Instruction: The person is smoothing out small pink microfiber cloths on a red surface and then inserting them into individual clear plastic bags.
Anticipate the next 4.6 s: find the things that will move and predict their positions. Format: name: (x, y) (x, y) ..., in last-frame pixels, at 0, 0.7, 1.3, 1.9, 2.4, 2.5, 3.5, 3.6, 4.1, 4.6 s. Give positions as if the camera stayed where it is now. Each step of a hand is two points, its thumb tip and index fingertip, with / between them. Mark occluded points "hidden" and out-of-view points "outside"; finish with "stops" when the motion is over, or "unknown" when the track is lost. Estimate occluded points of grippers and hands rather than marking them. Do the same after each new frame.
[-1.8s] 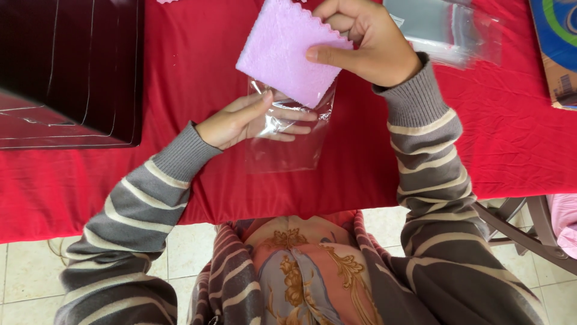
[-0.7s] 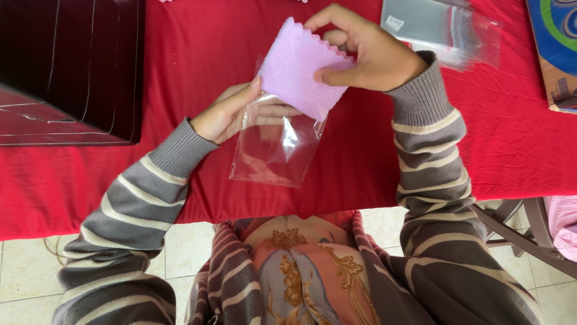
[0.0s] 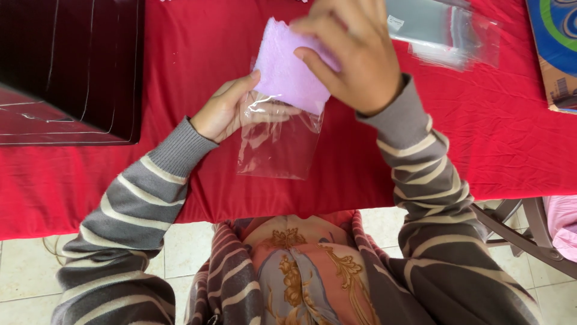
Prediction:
folded pink microfiber cloth: (296, 65) (295, 52) (298, 55) (291, 76) (300, 93) (299, 94) (293, 85) (292, 82) (287, 74) (287, 81)
clear plastic bag: (281, 126) (282, 124) (285, 127) (287, 126) (288, 132) (287, 133) (282, 125) (283, 120) (278, 112) (277, 110)
left hand: (258, 73)/(291, 83) (252, 69)/(285, 87) (259, 74)/(283, 93) (266, 88)/(294, 95) (283, 118)/(300, 102) (281, 115)/(298, 104) (279, 113)/(292, 98) (277, 110)/(289, 94) (275, 102)/(279, 95) (277, 108)/(285, 98)
right hand: (296, 43)/(298, 29) (267, 91)/(277, 89) (264, 92)/(267, 96) (272, 64)/(281, 39) (286, 78)/(278, 56) (285, 80)/(276, 59) (298, 89)/(286, 46) (297, 88)/(296, 62) (294, 82)/(300, 62) (297, 79)/(297, 63)

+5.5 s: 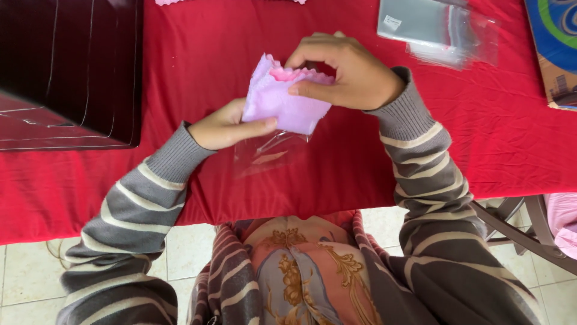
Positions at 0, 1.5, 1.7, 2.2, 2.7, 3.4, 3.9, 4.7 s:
folded pink microfiber cloth: (285, 97) (284, 105) (285, 103) (284, 97) (281, 104) (276, 117) (282, 111) (279, 115)
left hand: (274, 124)/(290, 115) (275, 122)/(291, 110) (274, 117)/(287, 115) (270, 112)/(290, 93) (272, 111)/(287, 99) (276, 124)/(293, 102) (271, 113)/(287, 96) (271, 120)/(286, 109)
right hand: (289, 88)/(287, 76) (282, 92)/(285, 86) (287, 107)/(285, 79) (296, 88)/(289, 69) (280, 100)/(279, 80) (264, 108)/(270, 98) (284, 104)/(276, 76) (275, 91)/(282, 88)

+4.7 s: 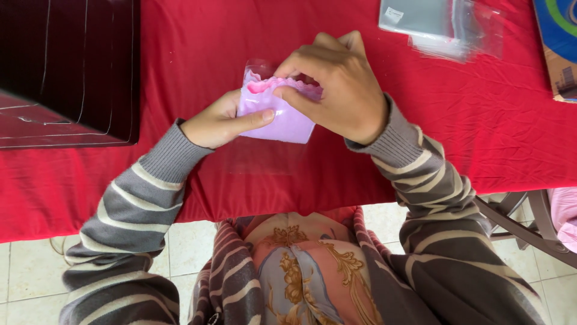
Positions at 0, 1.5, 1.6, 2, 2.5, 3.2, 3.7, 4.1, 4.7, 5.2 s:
folded pink microfiber cloth: (279, 110) (276, 119) (276, 121) (258, 96) (259, 68) (255, 70) (256, 75) (259, 74) (261, 75) (266, 64)
clear plastic bag: (275, 117) (275, 114) (275, 115) (255, 91) (256, 64) (254, 66) (254, 70) (257, 67) (259, 66) (262, 55)
left hand: (271, 116)/(287, 104) (273, 103)/(288, 76) (273, 104)/(289, 74) (250, 74)/(264, 32) (234, 55)/(236, 33) (216, 41)/(219, 54) (213, 39)/(217, 56) (217, 40)/(215, 61) (211, 41)/(230, 48) (226, 47)/(230, 53)
right hand: (275, 86)/(282, 83) (279, 100)/(284, 97) (277, 104)/(284, 101) (286, 53)/(291, 15) (288, 40)/(291, 30) (289, 37)/(287, 32) (286, 37)/(290, 44) (291, 29)/(292, 34) (285, 34)/(293, 41) (291, 26)/(291, 26)

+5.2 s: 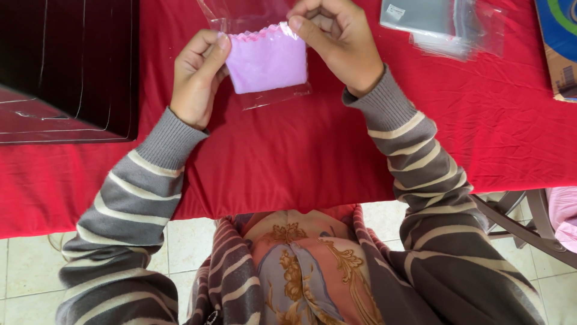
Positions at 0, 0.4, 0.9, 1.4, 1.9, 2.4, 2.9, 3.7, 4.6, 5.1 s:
folded pink microfiber cloth: (266, 60) (262, 62) (263, 67) (275, 77) (283, 101) (282, 98) (283, 100) (285, 95) (290, 104) (287, 92)
clear plastic bag: (262, 51) (260, 52) (258, 49) (272, 60) (282, 86) (282, 86) (284, 87) (284, 79) (288, 87) (286, 68)
left hand: (226, 42)/(230, 48) (223, 38)/(228, 36) (231, 45)/(221, 56) (243, 50)/(246, 50) (257, 71)/(260, 74) (255, 69)/(256, 73) (255, 68)/(257, 75) (259, 69)/(261, 74) (267, 79)/(264, 81) (256, 64)/(263, 63)
right hand: (292, 21)/(291, 21) (290, 33)/(291, 30) (286, 35)/(288, 30) (304, 46)/(303, 39) (313, 74)/(312, 67) (311, 72)/(309, 69) (310, 78)/(310, 72) (312, 73)/(311, 68) (315, 72)/(315, 69) (317, 70)/(317, 66)

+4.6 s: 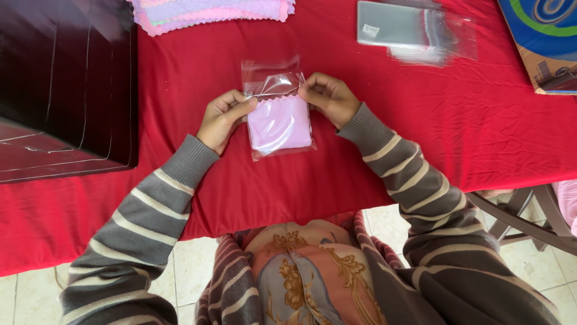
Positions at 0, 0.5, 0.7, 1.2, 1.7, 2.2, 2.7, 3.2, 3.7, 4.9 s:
folded pink microfiber cloth: (279, 123) (275, 112) (276, 111) (277, 115) (276, 116) (273, 91) (273, 94) (256, 127) (270, 117) (269, 118)
clear plastic bag: (276, 107) (272, 90) (272, 88) (274, 93) (274, 94) (270, 67) (272, 72) (260, 102) (272, 93) (269, 102)
left hand: (255, 101)/(253, 104) (244, 89)/(250, 88) (243, 92)/(249, 87) (244, 94)/(244, 97) (244, 91)/(244, 97) (255, 106)/(246, 78) (239, 87)/(252, 83) (239, 86)/(237, 104) (242, 91)/(240, 98) (234, 87)/(227, 69)
right hand: (299, 91)/(300, 88) (301, 89)/(301, 86) (302, 87)/(301, 83) (303, 87)/(303, 84) (303, 85)/(302, 85) (302, 86)/(302, 62) (301, 91)/(301, 83) (300, 92)/(299, 93) (303, 82)/(300, 83) (308, 77)/(317, 43)

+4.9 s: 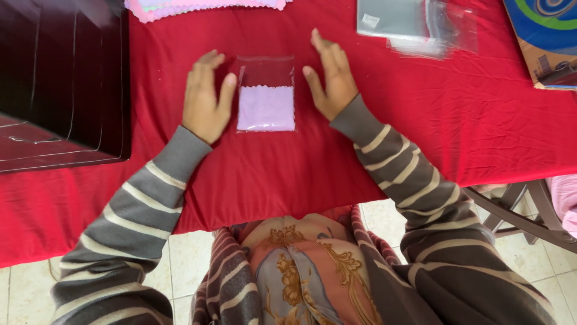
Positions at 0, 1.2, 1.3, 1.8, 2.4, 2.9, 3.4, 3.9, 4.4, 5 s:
folded pink microfiber cloth: (266, 108) (266, 108) (266, 108) (270, 109) (271, 111) (276, 109) (286, 102) (289, 96) (285, 82) (263, 81)
clear plastic bag: (266, 94) (266, 94) (266, 94) (267, 94) (269, 95) (271, 93) (284, 88) (291, 83) (280, 67) (261, 61)
left hand: (230, 77)/(223, 57) (285, 133)/(265, 87) (285, 131)/(265, 88) (261, 99)/(257, 68) (238, 91)/(246, 68) (237, 85)/(241, 97) (215, 70)/(248, 81) (250, 95)/(278, 94) (246, 89)/(262, 73) (242, 82)/(249, 60)
right hand: (307, 67)/(316, 32) (269, 132)/(266, 93) (271, 133)/(266, 94) (285, 90)/(272, 84) (303, 76)/(291, 79) (305, 73)/(294, 78) (317, 62)/(305, 67) (318, 78)/(318, 69) (292, 99)/(302, 48) (295, 90)/(294, 69)

